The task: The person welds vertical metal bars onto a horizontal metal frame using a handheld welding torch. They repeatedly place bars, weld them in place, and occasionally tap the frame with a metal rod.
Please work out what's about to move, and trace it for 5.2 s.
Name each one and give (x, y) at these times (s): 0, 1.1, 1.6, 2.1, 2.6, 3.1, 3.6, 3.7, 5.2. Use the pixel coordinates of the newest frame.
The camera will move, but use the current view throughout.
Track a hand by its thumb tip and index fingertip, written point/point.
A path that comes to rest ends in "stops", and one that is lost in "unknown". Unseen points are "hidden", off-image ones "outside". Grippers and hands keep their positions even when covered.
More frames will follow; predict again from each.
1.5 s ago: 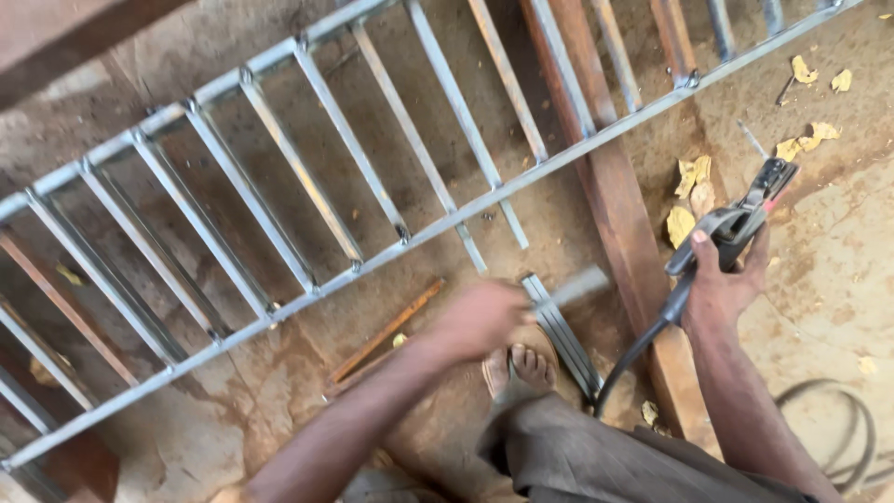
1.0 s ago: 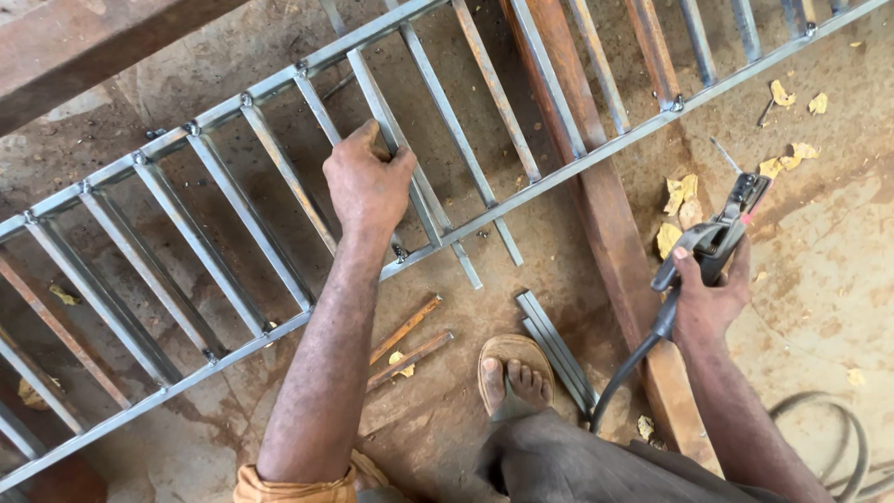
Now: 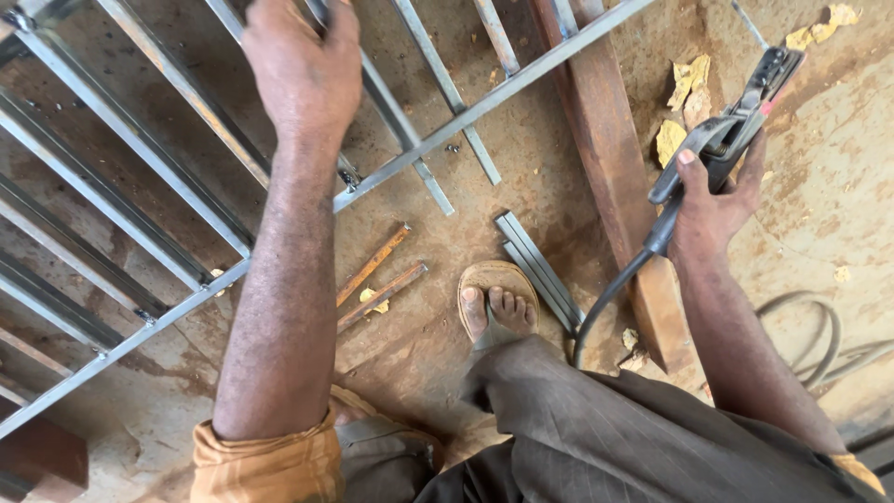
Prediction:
welding electrode holder with red tip: (726, 140) (732, 156) (744, 168) (737, 151) (758, 169) stops
short grey square steel bar: (366, 73) (391, 106) (359, 77) (322, 33) (368, 91) (372, 90) (370, 95) (369, 86) (328, 38)
short grey square steel bar: (541, 271) (541, 271) (541, 271) (541, 271) (530, 269) (621, 234) (388, 230) (385, 228) (453, 117)
left hand: (337, 6)/(327, 5) (363, 25)/(342, 23) (365, 46)/outside (345, 33)/outside (352, 37)/(330, 36) (360, 54)/(333, 43) (360, 57)/(332, 53) (354, 54)/(329, 47) (379, 102)/(306, 29)
right hand: (684, 161)/(761, 129) (689, 175)/(764, 146) (708, 170)/(782, 154) (618, 233)/(642, 208) (540, 283)/(553, 256) (579, 213)/(594, 184) (415, 188)/(424, 158) (404, 193)/(410, 160) (429, 112)/(417, 75)

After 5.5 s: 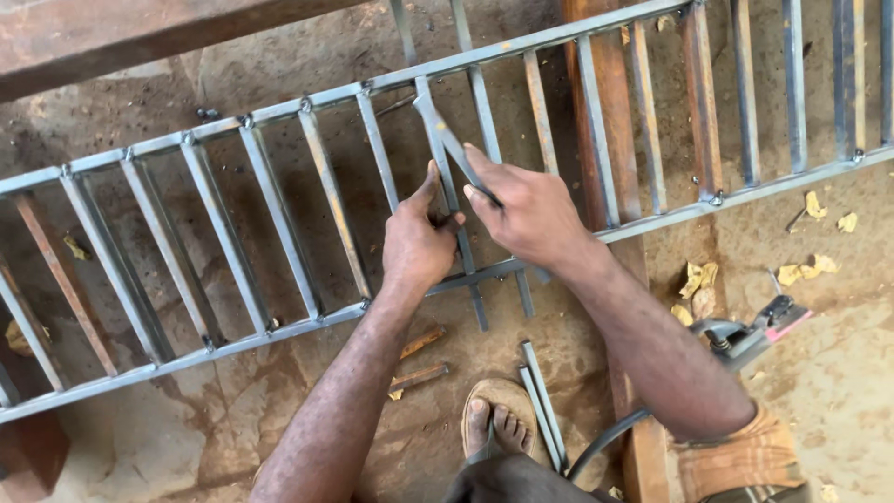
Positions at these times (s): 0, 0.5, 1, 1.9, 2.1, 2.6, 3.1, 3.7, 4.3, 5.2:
welding electrode holder with red tip: (745, 344) (745, 344) (745, 344) (745, 344) (745, 344) (745, 344) (755, 359) (498, 242) (490, 221) (498, 198)
short grey square steel bar: (444, 175) (444, 174) (455, 155) (464, 162) (463, 163) (459, 169) (452, 187) (429, 157) (426, 146) (443, 187)
short grey square steel bar: (468, 168) (490, 186) (477, 190) (546, 136) (550, 154) (599, 196) stops
left hand: (460, 219)/(432, 160) (455, 218)/(422, 151) (449, 225)/(417, 150) (461, 206)/(450, 206) (462, 210)/(444, 191) (469, 212)/(438, 161) (480, 205)/(455, 172) (471, 204)/(460, 183) (478, 207)/(462, 185) (487, 200)/(474, 176)
right hand: (471, 194)/(469, 147) (474, 169)/(467, 153) (452, 170)/(440, 158) (519, 140)/(531, 136) (524, 148)/(535, 148) (676, 231)/(696, 218) (754, 334)/(761, 335) (511, 274)/(530, 204) (510, 246)/(523, 178) (519, 237)/(537, 164)

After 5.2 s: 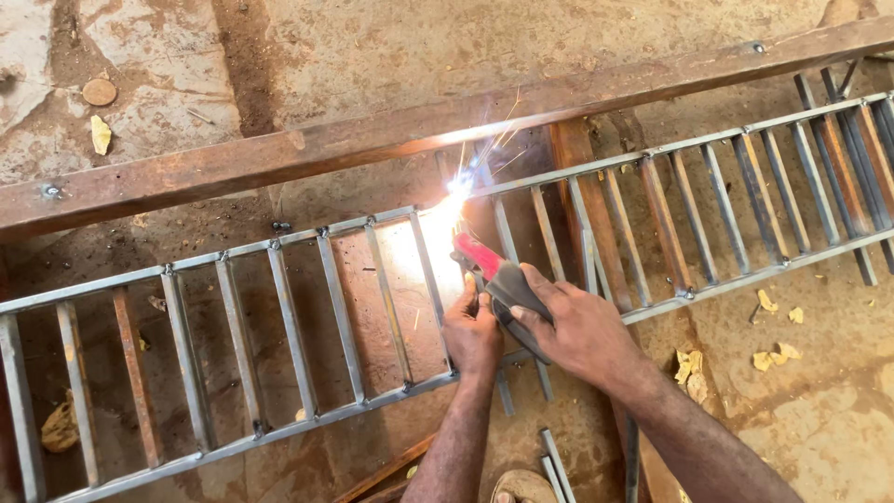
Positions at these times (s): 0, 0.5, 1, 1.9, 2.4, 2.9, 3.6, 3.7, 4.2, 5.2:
welding electrode holder with red tip: (503, 282) (591, 287) (583, 441) (576, 436) (573, 434) (738, 405) (732, 415) stops
short grey square steel bar: (462, 272) (473, 277) (467, 316) (462, 282) (459, 263) (467, 285) stops
short grey square steel bar: (590, 263) (590, 263) (590, 263) (590, 263) (590, 263) (590, 263) (590, 263) (582, 290) (520, 266) hidden
left hand: (486, 292)/(473, 274) (483, 295)/(465, 276) (459, 289)/(442, 284) (466, 289)/(450, 278) (465, 294)/(451, 293) (468, 289)/(453, 283) (462, 283)/(444, 276) (462, 285)/(445, 270) (466, 287)/(450, 278) (449, 285)/(429, 270)
right hand: (519, 315)/(527, 260) (591, 313)/(589, 280) (600, 470)/(591, 440) (582, 477)/(578, 438) (582, 472)/(576, 426) (769, 422)/(753, 415) (631, 328)/(633, 314) (571, 308)/(579, 295) (502, 278)/(509, 266) unknown

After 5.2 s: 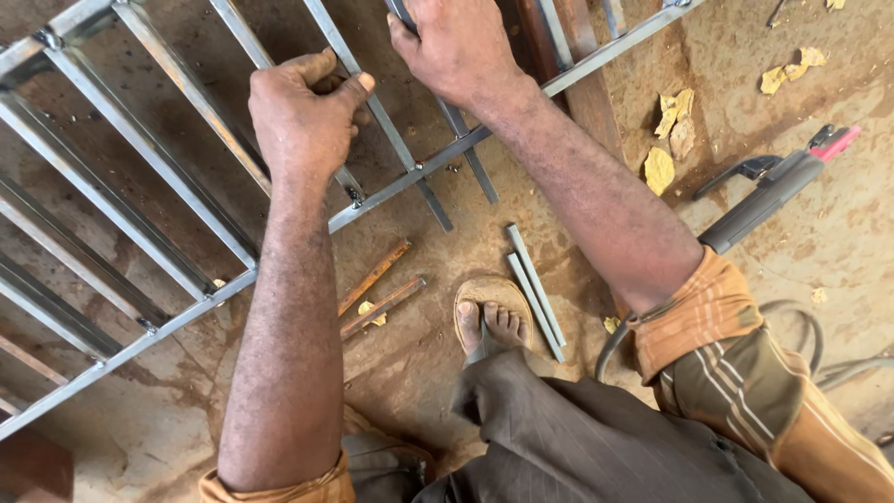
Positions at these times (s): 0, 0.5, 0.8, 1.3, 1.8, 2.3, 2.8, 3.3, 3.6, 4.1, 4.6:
welding electrode holder with red tip: (765, 198) (765, 198) (765, 198) (765, 198) (765, 198) (765, 198) (797, 195) outside outside outside (525, 20)
short grey square steel bar: hidden hidden (403, 61) (403, 61) (403, 61) (403, 61) (387, 24) (401, 51) (401, 52) (400, 63) (403, 62)
short grey square steel bar: (538, 285) (538, 285) (538, 285) (531, 282) (561, 266) (682, 144) (698, 134) stops
short grey square steel bar: (536, 307) (536, 307) (536, 307) (526, 297) (554, 282) (667, 155) (723, 118) stops
left hand: (365, 80)/(332, 58) (369, 75)/(348, 53) (365, 309)/(391, 290) (332, 130)/(318, 132) (255, 122)/(250, 99) (339, 120)/(320, 105) (431, 23)/(382, 23) (409, 7)/(393, 30) (408, 10)/(391, 32) (400, 17)/(385, 36) (403, 16)/(390, 33)

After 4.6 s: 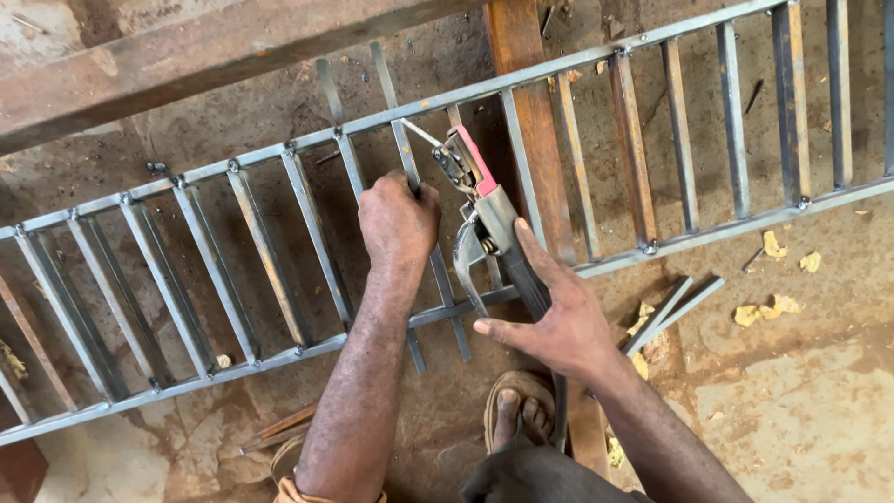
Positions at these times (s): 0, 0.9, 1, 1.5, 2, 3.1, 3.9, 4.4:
welding electrode holder with red tip: (496, 221) (498, 229) (498, 230) (545, 263) (590, 296) (541, 347) stops
short grey square steel bar: (423, 212) (435, 223) (435, 224) (422, 220) (411, 217) (425, 221) (428, 231) (428, 230)
left hand: (427, 186)/(416, 194) (435, 200)/(419, 195) (436, 203)/(418, 199) (431, 188)/(420, 199) (412, 181)/(386, 178) (427, 199)/(405, 188) (424, 200)/(414, 192) (426, 204)/(413, 191)
right hand: (479, 337)/(526, 222) (480, 331)/(514, 219) (480, 333)/(514, 220) (479, 323)/(517, 230) (575, 413)/(632, 312) (567, 460)/(585, 346) (569, 462)/(582, 347) (568, 466)/(578, 348)

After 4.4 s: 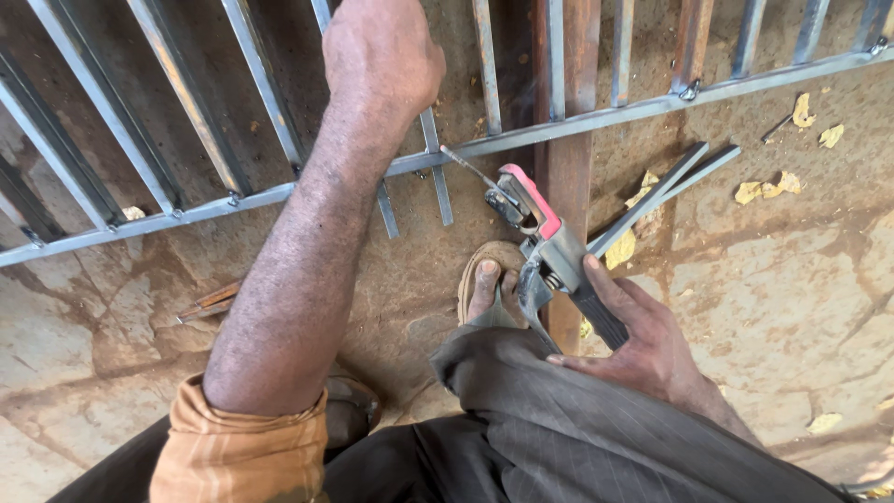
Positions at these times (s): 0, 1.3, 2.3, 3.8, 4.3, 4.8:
welding electrode holder with red tip: (559, 254) (555, 264) (761, 294) (742, 288) (733, 300) (749, 289)
short grey square steel bar: (422, 84) outside outside outside stops
short grey square steel bar: (650, 198) (650, 198) (650, 198) outside (483, 63) outside
left hand: (423, 43)/(406, 19) (412, 50)/outside (450, 49)/outside (497, 49)/(472, 55) (496, 39)/(473, 23) outside
right hand: (555, 369)/(593, 254) (558, 367)/(587, 261) (712, 288)/(768, 301) (687, 284)/(738, 308) (689, 291)/(745, 313) (688, 284)/(751, 309)

